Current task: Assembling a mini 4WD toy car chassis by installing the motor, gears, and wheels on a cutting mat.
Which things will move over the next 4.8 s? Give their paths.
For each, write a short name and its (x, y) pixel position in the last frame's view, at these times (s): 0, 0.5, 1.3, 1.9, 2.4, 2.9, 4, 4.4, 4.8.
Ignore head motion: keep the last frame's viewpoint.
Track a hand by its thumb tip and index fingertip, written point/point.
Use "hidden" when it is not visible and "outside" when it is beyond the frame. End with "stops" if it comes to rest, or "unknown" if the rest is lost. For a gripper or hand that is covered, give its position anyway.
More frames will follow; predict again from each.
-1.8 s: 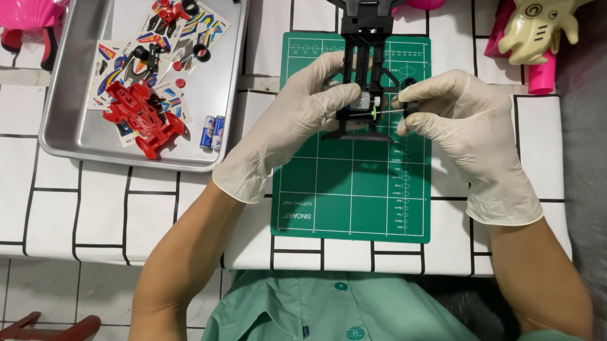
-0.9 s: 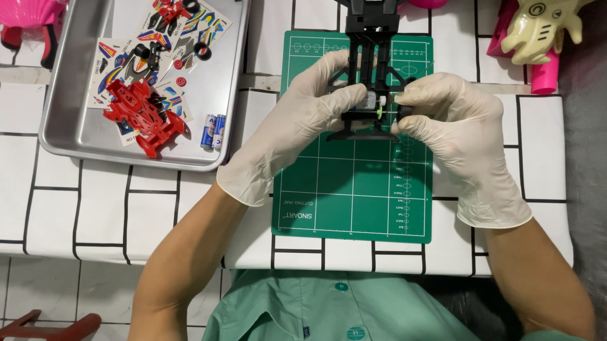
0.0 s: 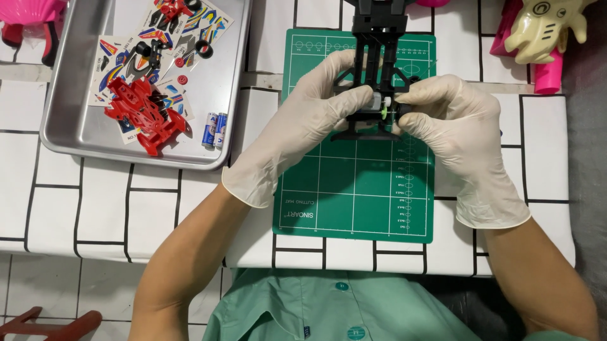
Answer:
black toy car chassis: (375, 63) (380, 63) (407, 73) (404, 66) (393, 73) stops
small black wheel hub: hidden hidden outside outside (299, 53) (362, 111) (359, 113) stops
left hand: (372, 90)/(378, 65) (375, 95)/(382, 59) (395, 117)/(383, 81) unknown
right hand: (396, 121)/(404, 100) (395, 122)/(418, 91) (400, 102)/(402, 63) (393, 95)/(399, 62) (388, 101)/(390, 62) (388, 100)/(403, 59) (382, 103)/(397, 64) stops

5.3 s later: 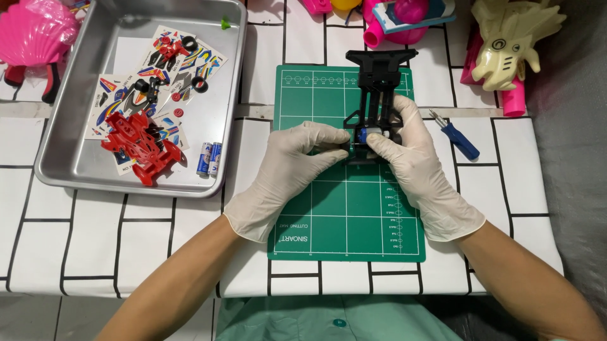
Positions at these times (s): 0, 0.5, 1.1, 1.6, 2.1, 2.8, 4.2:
black toy car chassis: (377, 105) (377, 105) (376, 106) (375, 108) (376, 108) (381, 103) (389, 99)
small black wheel hub: (345, 145) (346, 144) (346, 145) (347, 149) (346, 145) (349, 143) (358, 139)
left hand: (346, 154)/(349, 134) (345, 153)/(347, 135) (346, 154)/(347, 134) (348, 155)/(350, 137) (349, 155)/(346, 135) (352, 152)/(347, 130) (202, 86)/(198, 60)

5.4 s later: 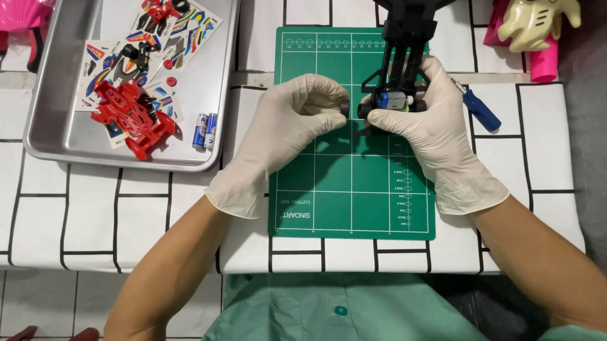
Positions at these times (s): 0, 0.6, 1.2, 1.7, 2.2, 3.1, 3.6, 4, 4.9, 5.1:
black toy car chassis: (400, 66) (396, 66) (396, 67) (393, 70) (395, 69) (393, 72) (393, 72) (395, 73) (390, 75) (391, 76)
black rubber tire: (344, 109) (352, 111) (355, 112) stops
right hand: (364, 115)/(393, 60) (362, 116)/(390, 60) (361, 117)/(389, 62) (362, 116)/(383, 74) (365, 116)/(385, 74) (355, 120)/(385, 76) (353, 124)/(382, 80) (358, 120)/(389, 74) (356, 123)/(384, 80) (355, 123)/(384, 79)

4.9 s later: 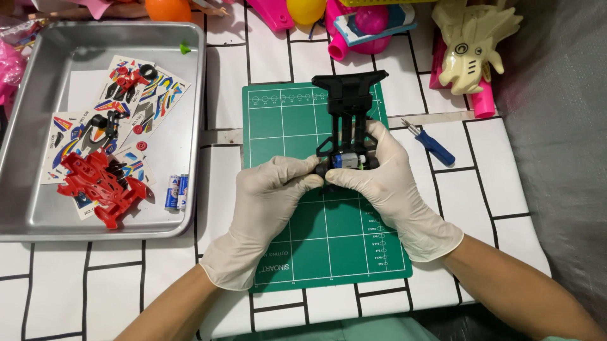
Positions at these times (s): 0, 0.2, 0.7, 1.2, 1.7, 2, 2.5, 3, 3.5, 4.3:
black toy car chassis: (347, 132) (347, 132) (354, 125) (350, 132) (349, 133) (350, 125) (346, 132) (343, 135) (342, 135) (316, 152)
black wheel with metal axle: (372, 163) (372, 163) (375, 158) (374, 163) (373, 165) (372, 159) (370, 164) (368, 166) (368, 166) (345, 179)
black rubber tire: (322, 170) (322, 170) (324, 164) (322, 170) (321, 172) (323, 165) (322, 172) (321, 173) (321, 173) (300, 194)
left hand: (324, 179)/(315, 159) (322, 178)/(317, 160) (326, 177)/(318, 153) (322, 181)/(313, 164) (322, 182)/(312, 166) (326, 176)/(316, 154) (325, 182)/(317, 162) (324, 184)/(314, 165) (325, 185)/(316, 167) (304, 150)/(297, 128)
right hand: (321, 177)/(342, 135) (321, 177)/(343, 134) (325, 169)/(347, 126) (324, 173)/(345, 131) (323, 173)/(345, 133) (325, 169)/(345, 128) (322, 174)/(343, 133) (320, 176)/(340, 136) (319, 176)/(339, 136) (317, 197)/(311, 150)

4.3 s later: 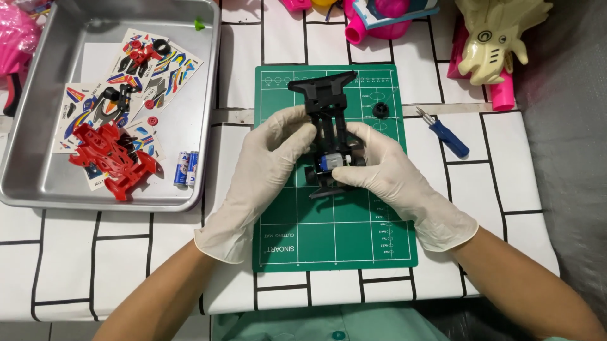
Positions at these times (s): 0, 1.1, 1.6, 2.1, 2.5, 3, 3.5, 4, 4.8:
black toy car chassis: (330, 134) (340, 169) (337, 164) stops
black wheel with metal axle: (358, 163) (364, 196) stops
black rubber tire: (311, 175) (322, 206) (318, 199) stops
black wheel with metal axle: (380, 111) (380, 111) (380, 111) (380, 111) (381, 109) (373, 133) (368, 133) (363, 136) (362, 134)
left hand: (319, 131)/(312, 109) (334, 165)/(332, 141) (323, 160)/(317, 135) (322, 160)/(313, 137) (328, 161)/(317, 138) (322, 160)/(316, 137) stops
right hand: (328, 180)/(325, 133) (349, 145)/(349, 119) (352, 141)/(347, 125) (401, 110)/(405, 76) (382, 106)/(374, 97) (382, 127)/(371, 126) (378, 129)/(367, 128) (367, 140)/(356, 131) (360, 150)/(359, 122)

